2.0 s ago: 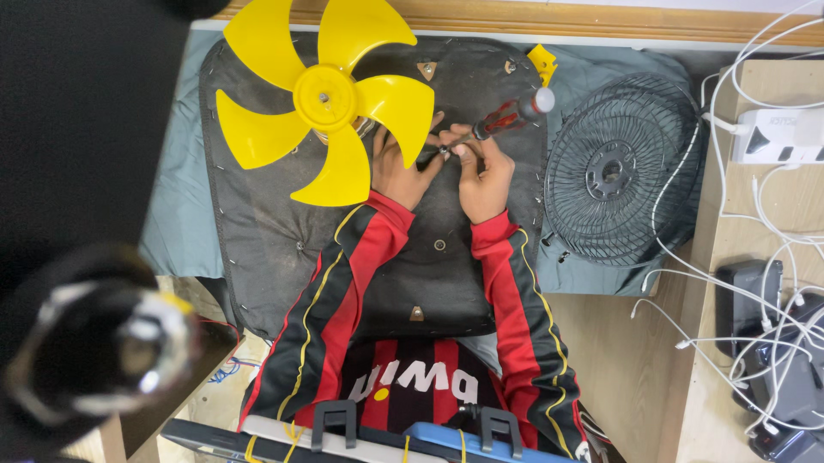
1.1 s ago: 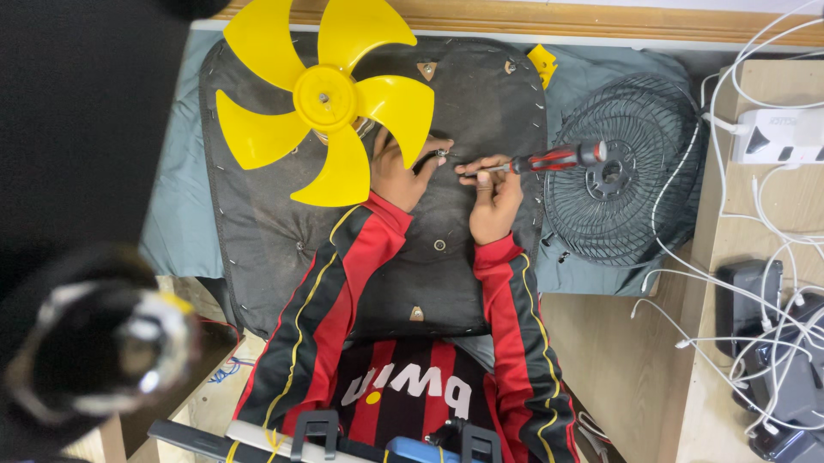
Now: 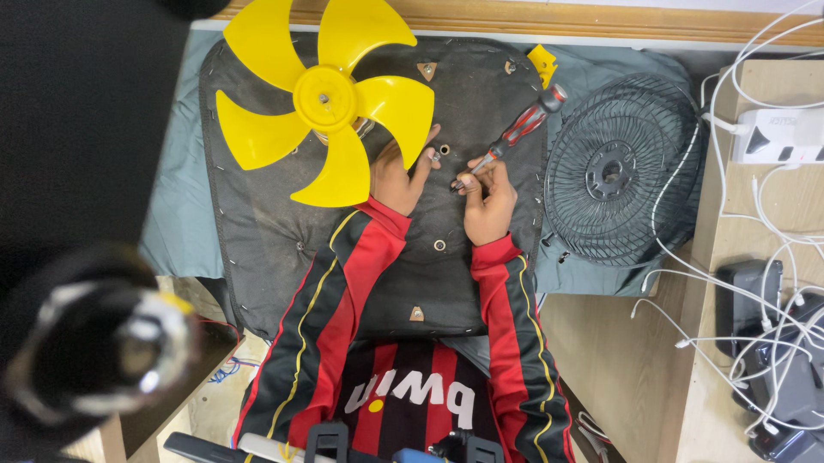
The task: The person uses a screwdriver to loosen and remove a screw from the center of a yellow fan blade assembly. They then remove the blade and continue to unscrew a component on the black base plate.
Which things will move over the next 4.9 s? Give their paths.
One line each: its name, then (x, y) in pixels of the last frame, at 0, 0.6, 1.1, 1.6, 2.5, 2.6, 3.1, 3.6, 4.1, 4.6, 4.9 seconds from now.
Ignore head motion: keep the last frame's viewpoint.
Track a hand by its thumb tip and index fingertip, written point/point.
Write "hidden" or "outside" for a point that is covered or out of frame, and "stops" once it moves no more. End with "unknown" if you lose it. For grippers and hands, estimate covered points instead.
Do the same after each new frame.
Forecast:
red and black screwdriver: (514, 134) (514, 132) (460, 118) (439, 146) (442, 133) stops
small black screw: (434, 158) (431, 171) (431, 171) (431, 171) (418, 179) (410, 183) stops
left hand: (430, 150)/(438, 128) (403, 174)/(415, 156) (395, 189)/(406, 169) (383, 187)/(400, 164) (402, 190)/(400, 163) (393, 190)/(394, 162) (295, 153)/(289, 144) (294, 150)/(290, 140) (282, 152)/(286, 147) (294, 147)/(278, 138) (299, 151)/(291, 148)
right hand: (465, 172)/(471, 164) (464, 172)/(470, 164) (475, 165)/(468, 154) (465, 168)/(463, 152) (423, 184)/(420, 171) (411, 188)/(411, 176) stops

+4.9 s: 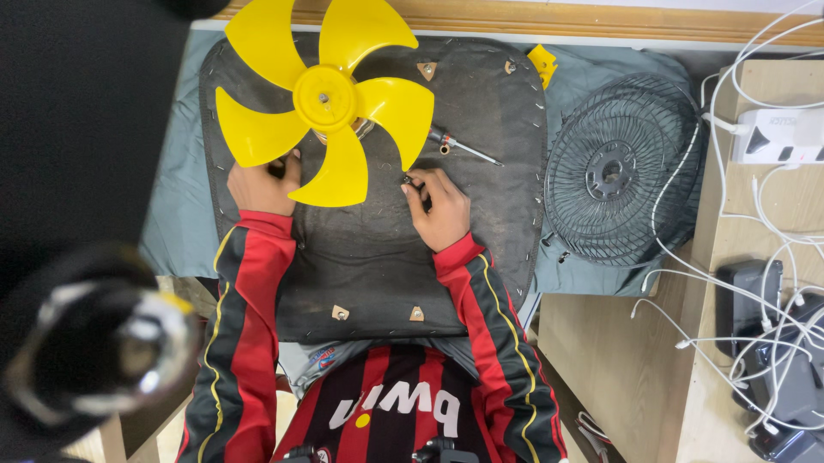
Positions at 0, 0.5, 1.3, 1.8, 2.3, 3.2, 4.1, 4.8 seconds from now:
red and black screwdriver: (440, 136) (440, 136) (440, 136) (434, 131) (437, 126) (530, 131) (473, 135) (470, 119)
small black screw: (407, 180) (445, 157) (438, 151) (439, 151) (440, 151) (441, 153) hidden hidden
left hand: (295, 152)/(287, 149) (411, 192)/(407, 168) (427, 172)/(434, 148) (425, 178)/(440, 148) (427, 187)/(442, 160) stops
right hand: (406, 186)/(411, 175) (451, 160)/(453, 146) (443, 159)/(444, 154) (456, 165)/(451, 149) (462, 162)/(460, 143) (478, 142)/(483, 135) (449, 151)/(446, 139) (445, 143)/(453, 138)

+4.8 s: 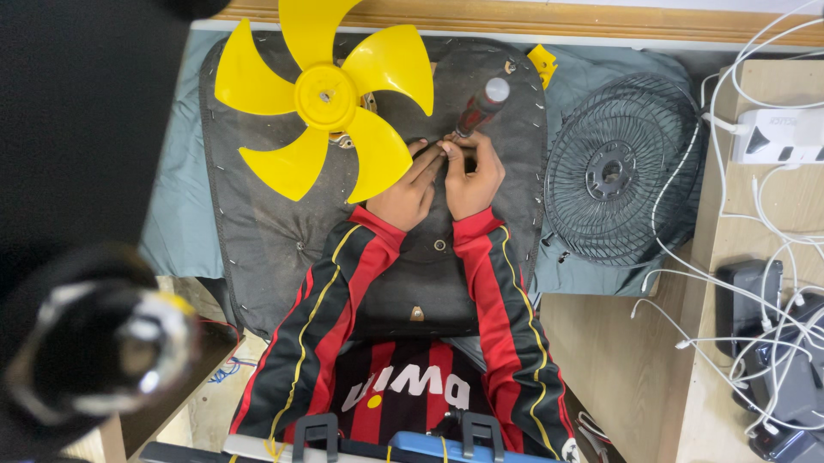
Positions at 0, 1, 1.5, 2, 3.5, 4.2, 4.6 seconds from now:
red and black screwdriver: (474, 116) (478, 132) (484, 133) (461, 126) (491, 128) (483, 129) (489, 122)
left hand: (427, 184)/(442, 153) (428, 182)/(441, 153) (428, 181)/(440, 154) (430, 183)/(440, 154) (428, 181)/(443, 152) (428, 181)/(442, 151) (431, 173)/(434, 133)

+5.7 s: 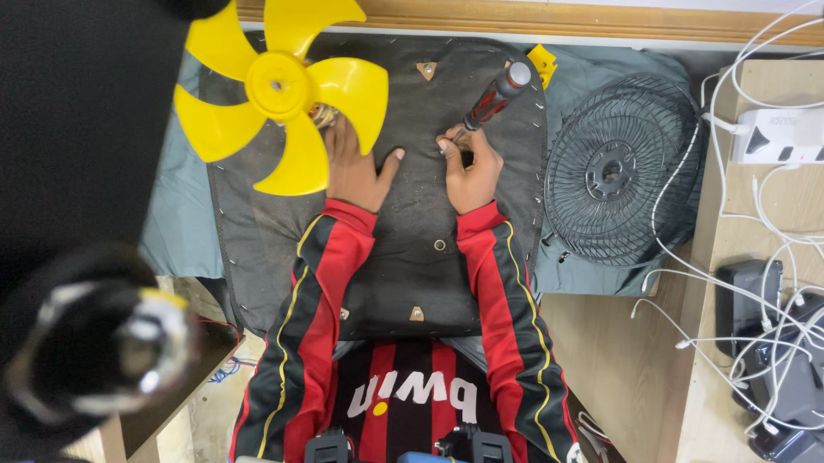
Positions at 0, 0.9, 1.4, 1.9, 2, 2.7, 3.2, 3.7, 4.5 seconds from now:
red and black screwdriver: (484, 109) (479, 120) (477, 120) (472, 112) (477, 111) (475, 103) (456, 94) (487, 95) (458, 116)
yellow fan blade with motor: (278, 86) (202, 82) stops
left hand: (401, 155)/(368, 114) (407, 159)/(373, 97) stops

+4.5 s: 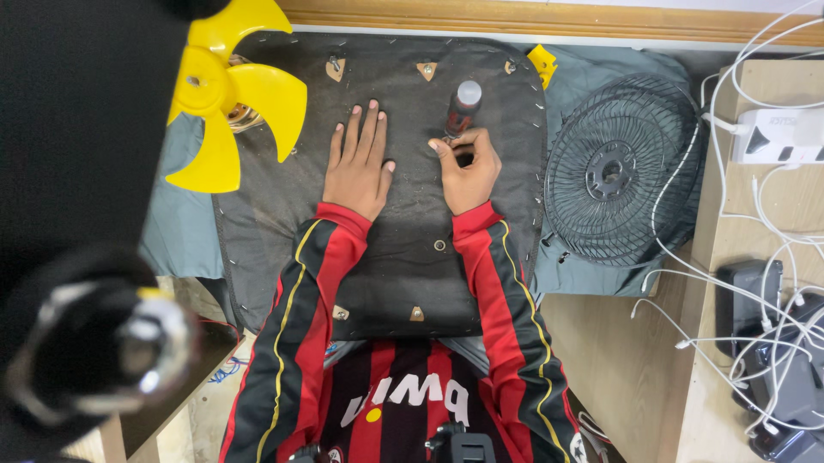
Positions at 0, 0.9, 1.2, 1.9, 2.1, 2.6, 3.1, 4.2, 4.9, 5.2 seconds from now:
red and black screwdriver: (458, 118) (499, 123) (475, 123) (478, 131) (472, 125) (463, 101) (472, 130) (457, 125) (474, 120) (475, 122)
left hand: (393, 166)/(380, 113) (412, 178)/(381, 112) stops
right hand: (432, 140)/(454, 144) (452, 141)/(453, 136) (446, 143)/(448, 141) (450, 144)/(449, 142) (437, 143)/(454, 143) (450, 143)/(457, 125) (443, 144)/(455, 134) (447, 143)/(443, 135) (446, 142)/(459, 139) (449, 143)/(452, 135)

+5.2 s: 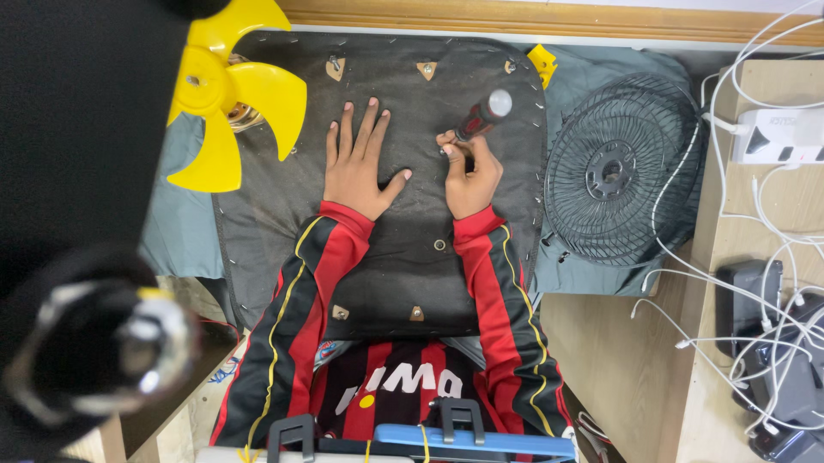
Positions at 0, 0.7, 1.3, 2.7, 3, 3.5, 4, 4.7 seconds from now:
red and black screwdriver: (475, 121) (482, 139) (460, 136) (412, 162) (435, 144) (476, 119) (467, 131) (419, 154)
right hand: (449, 141)/(452, 133) (446, 146)/(451, 133) (440, 146)/(443, 138) (437, 154)/(439, 147) (443, 150)/(445, 146) (440, 142)/(451, 142) (438, 146)/(444, 140) (438, 149)/(441, 142)

